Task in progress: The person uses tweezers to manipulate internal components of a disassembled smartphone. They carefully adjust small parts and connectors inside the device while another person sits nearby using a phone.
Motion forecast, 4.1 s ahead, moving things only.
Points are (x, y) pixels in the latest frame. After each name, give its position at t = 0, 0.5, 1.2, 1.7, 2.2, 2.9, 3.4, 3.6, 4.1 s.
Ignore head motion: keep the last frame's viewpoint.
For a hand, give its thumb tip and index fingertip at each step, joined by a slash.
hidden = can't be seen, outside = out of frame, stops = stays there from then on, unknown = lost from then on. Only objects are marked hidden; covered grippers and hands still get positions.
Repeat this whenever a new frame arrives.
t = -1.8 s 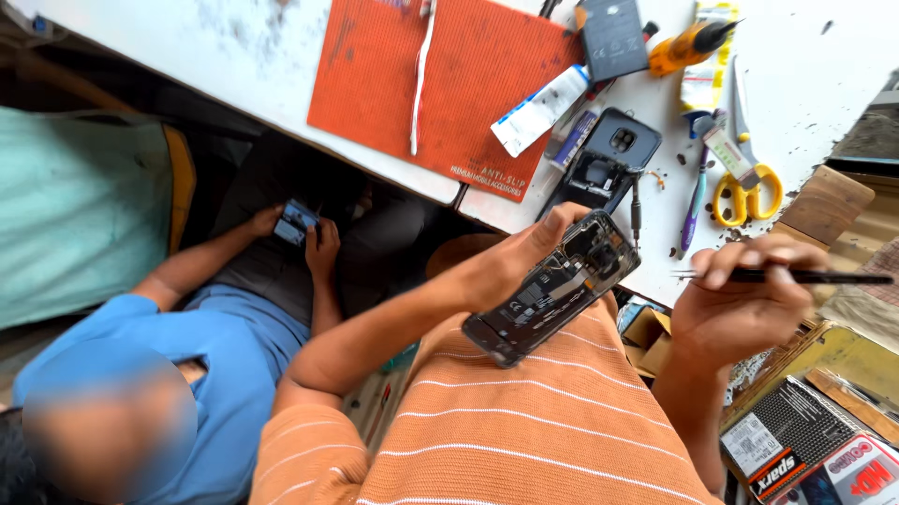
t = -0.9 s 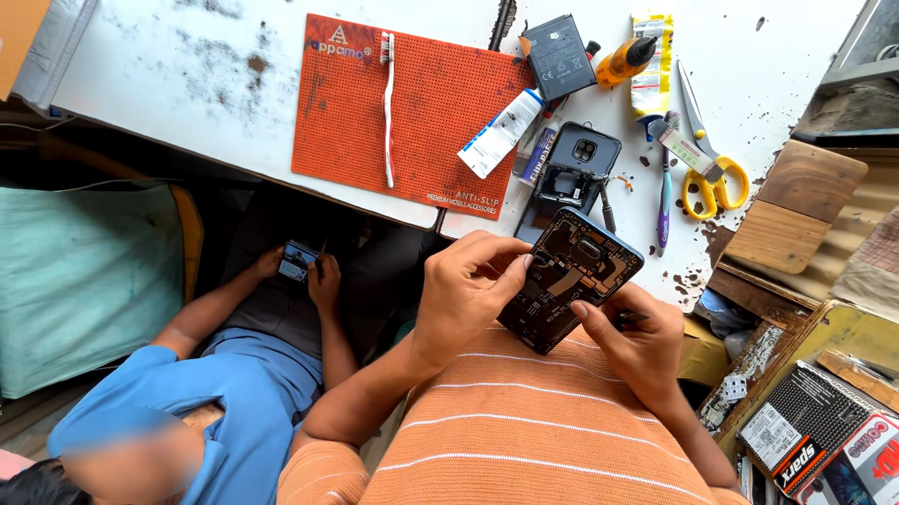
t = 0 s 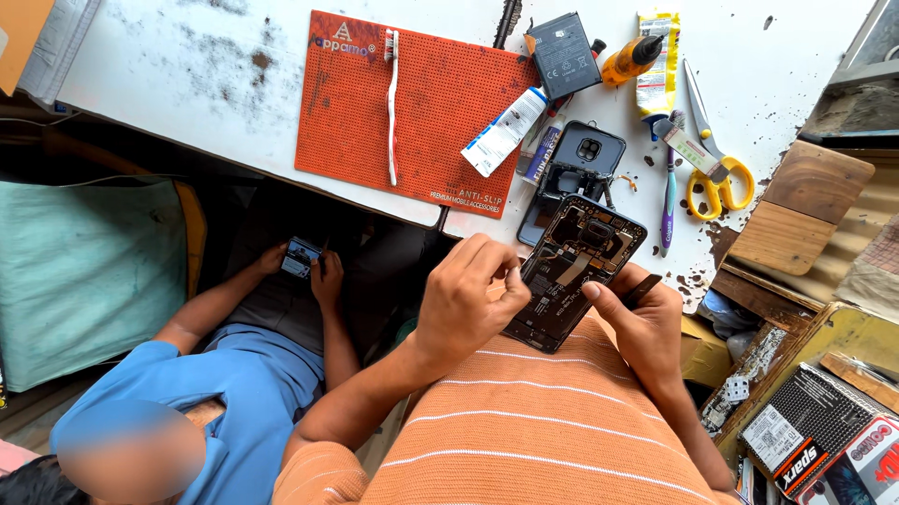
opened smartphone with exposed internals: (573, 274) (568, 278) (556, 293) (554, 293) (546, 291) (537, 295) stops
black tweezers: (635, 293) (637, 298) (620, 315) (615, 315) (609, 310) (602, 317) stops
left hand: (515, 269)/(508, 264) (498, 263)/(494, 253) (519, 271)/(519, 260) (516, 278)/(505, 274) (504, 273)/(510, 265) (499, 284)/(511, 275) (497, 287)/(508, 279) (496, 289)/(508, 277) (493, 293)/(503, 279)
right hand: (589, 287)/(588, 276) (588, 293)/(588, 291) (575, 308)/(575, 291) (574, 306)/(573, 294) (567, 304)/(566, 291) (557, 309)/(559, 295) stops

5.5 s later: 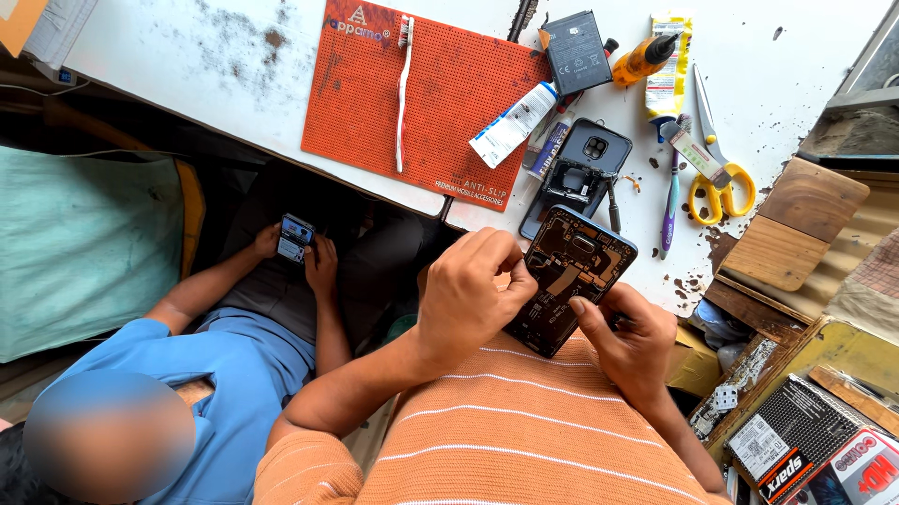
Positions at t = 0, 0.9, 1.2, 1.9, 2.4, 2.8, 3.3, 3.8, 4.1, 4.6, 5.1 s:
opened smartphone with exposed internals: (566, 281) (561, 274) (561, 272) (563, 275) (572, 278) (571, 279) (570, 272) (483, 336) (486, 339) (491, 344) (493, 345)
black tweezers: (618, 318) (628, 292) (628, 290) (632, 297) (632, 311) (631, 308) (633, 296) (645, 288) (625, 333) (627, 340) (628, 341)
left hand: (525, 263)/(514, 259) (464, 316)/(455, 311) (428, 362)/(428, 354) (513, 266)/(511, 245) (524, 266)/(521, 259) (528, 266)/(519, 266) (548, 296)/(552, 231) (474, 333)/(522, 307) (479, 339)/(523, 319) (484, 341)/(529, 323) (487, 341)/(532, 325)
right hand: (577, 301)/(585, 290) (583, 284)/(578, 270) (584, 282)/(579, 274) (589, 287)/(583, 276) (588, 295)/(590, 288) (587, 295)/(588, 282) (598, 291)/(589, 277) (714, 299)/(656, 288) (623, 345)/(592, 311) (582, 331)/(584, 318) (577, 330)/(576, 318)

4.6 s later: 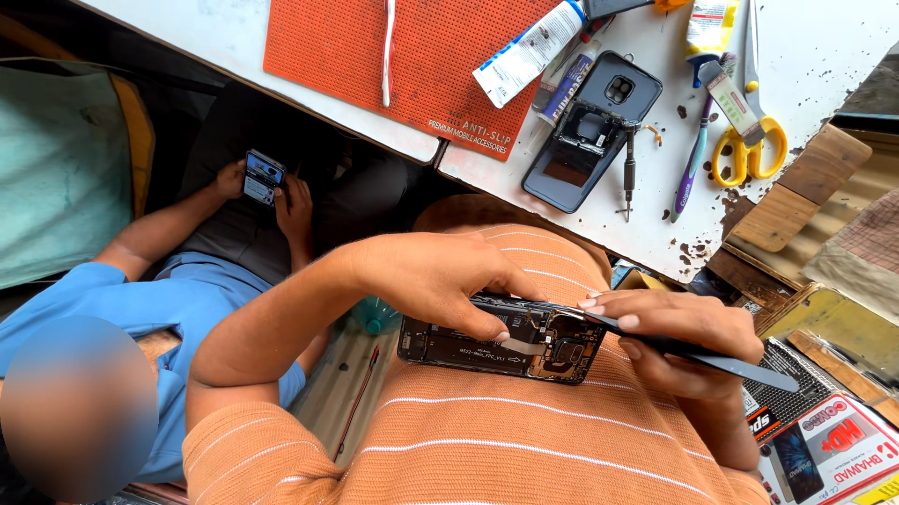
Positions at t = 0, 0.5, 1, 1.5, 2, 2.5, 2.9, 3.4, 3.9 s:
opened smartphone with exposed internals: (501, 339) (504, 341) (507, 341) (507, 340) (504, 333) (504, 334) (504, 338) (508, 334) (558, 300)
black tweezers: (677, 348) (679, 349) (682, 353) (685, 367) (672, 370) (669, 371) (665, 378) (643, 378) (738, 354)
left hand: (494, 338)/(548, 314) (498, 339)/(552, 316) (502, 342)/(550, 322) (506, 342)/(552, 321) (500, 333)/(549, 307) (501, 334)/(556, 304) (502, 338)/(556, 308) (508, 333)/(560, 304) (544, 305)/(585, 248)
right hand: (617, 330)/(623, 317) (610, 328)/(614, 317) (612, 334)/(619, 321) (610, 331)/(614, 318) (604, 325)/(607, 319) (606, 330)/(605, 321) (607, 342)/(604, 327) (586, 351)/(592, 331) (696, 329)/(709, 311)

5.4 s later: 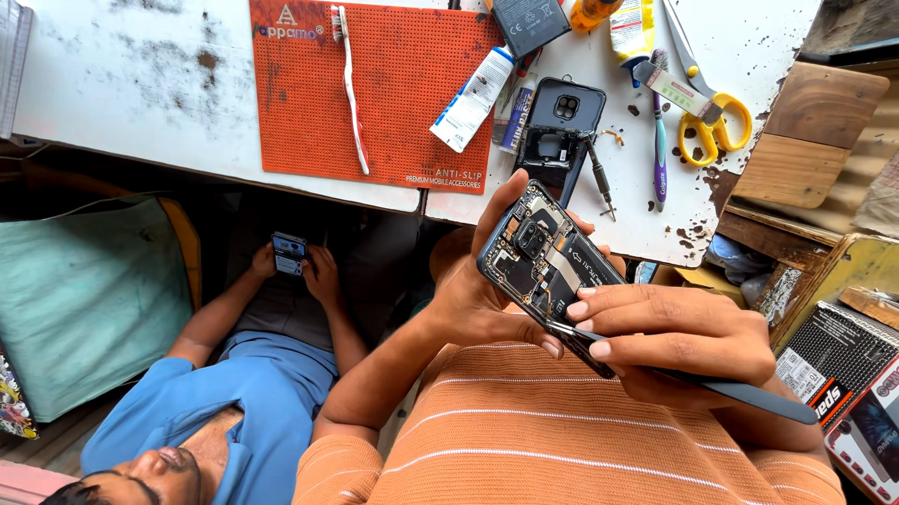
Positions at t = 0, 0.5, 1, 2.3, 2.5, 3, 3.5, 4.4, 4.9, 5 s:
opened smartphone with exposed internals: (560, 278) (560, 291) (557, 247) (559, 230) (556, 230) (539, 232) (518, 239) (413, 229) (439, 230) (437, 229)
black tweezers: (681, 373) (693, 369) (654, 366) (628, 331) (677, 347) (604, 290) (584, 297) (647, 211) stops
left hand: (554, 351)/(514, 176) (550, 358)/(542, 181) (558, 322)/(507, 154) (564, 298)/(494, 146) (562, 296)/(492, 144) (556, 292)/(470, 171) (537, 297)/(448, 180) (427, 285)/(333, 158) (443, 289)/(371, 148) (442, 289)/(369, 147)
right hand: (601, 356)/(596, 339) (619, 370)/(606, 346) (591, 342)/(588, 320) (591, 321)/(595, 303) (610, 332)/(617, 299) (543, 296)/(551, 278) (526, 299)/(535, 282) (617, 192)/(627, 190) (623, 185)/(631, 182) (624, 186)/(631, 183)

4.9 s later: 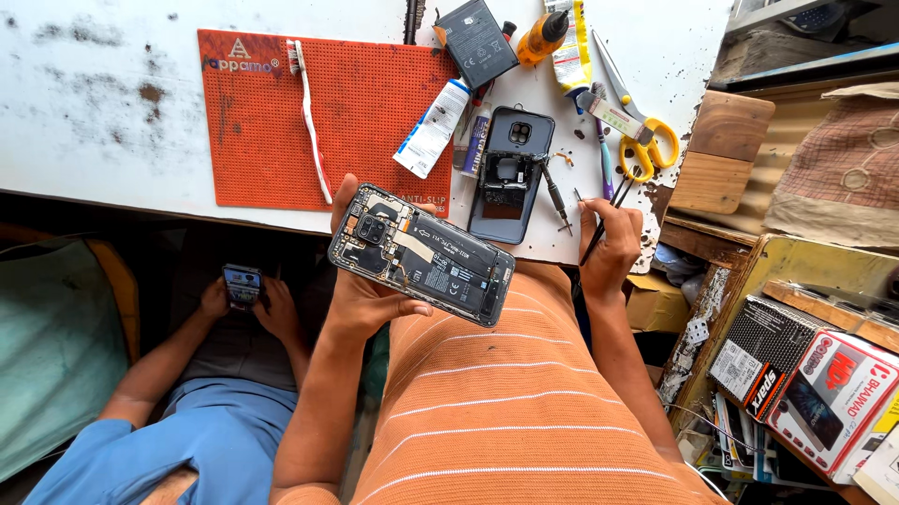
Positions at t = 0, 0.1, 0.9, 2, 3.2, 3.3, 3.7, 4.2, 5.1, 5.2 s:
opened smartphone with exposed internals: (421, 255) (419, 255) (475, 295) (519, 315) (497, 367) stops
black tweezers: (604, 222) (604, 223) (605, 285) (615, 337) (653, 327) (650, 328) (635, 332) (633, 336) (626, 358) (610, 327)
left hand: (430, 313)/(348, 178) (428, 313)/(346, 178) (454, 339)/(453, 185) (491, 361)/(525, 215) (496, 335)/(535, 332) (489, 323)/(530, 321) stops
right hand: (582, 203)/(590, 200) (583, 204)/(590, 200) (577, 274)/(576, 266) (563, 325)/(576, 305) (596, 341)/(580, 326) (588, 335)/(571, 317) (578, 334)/(560, 316) (577, 338)/(560, 321) (568, 361)/(557, 337) (570, 354)/(564, 324)

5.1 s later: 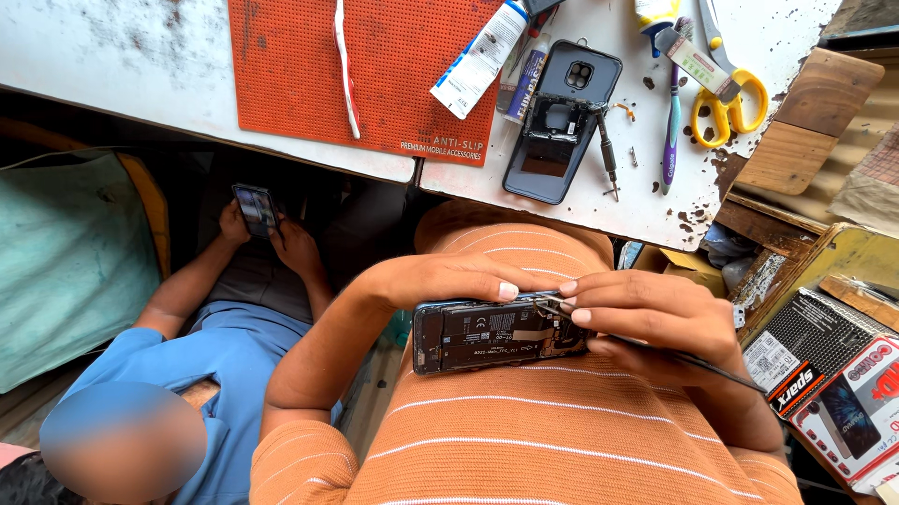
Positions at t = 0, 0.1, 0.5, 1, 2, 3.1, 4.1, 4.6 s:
opened smartphone with exposed internals: (506, 332) (505, 329) (514, 323) (515, 316) (529, 312) (527, 319) stops
black tweezers: (657, 345) (646, 309) (601, 323) (619, 300) (619, 291) (623, 283) stops
left hand: (509, 291)/(551, 292) (506, 284)/(552, 287) (512, 280)/(562, 276) (514, 268)/(564, 269) (525, 268)/(575, 255) (534, 273)/(583, 267) (533, 274)/(575, 267) (528, 267)/(561, 270)
right hand: (588, 339)/(581, 312) (592, 332)/(592, 298) (564, 320)/(561, 306) (559, 314)/(577, 291) (564, 295)/(581, 281) (568, 286)/(581, 268) (569, 292)/(582, 281) (566, 290)/(580, 271)

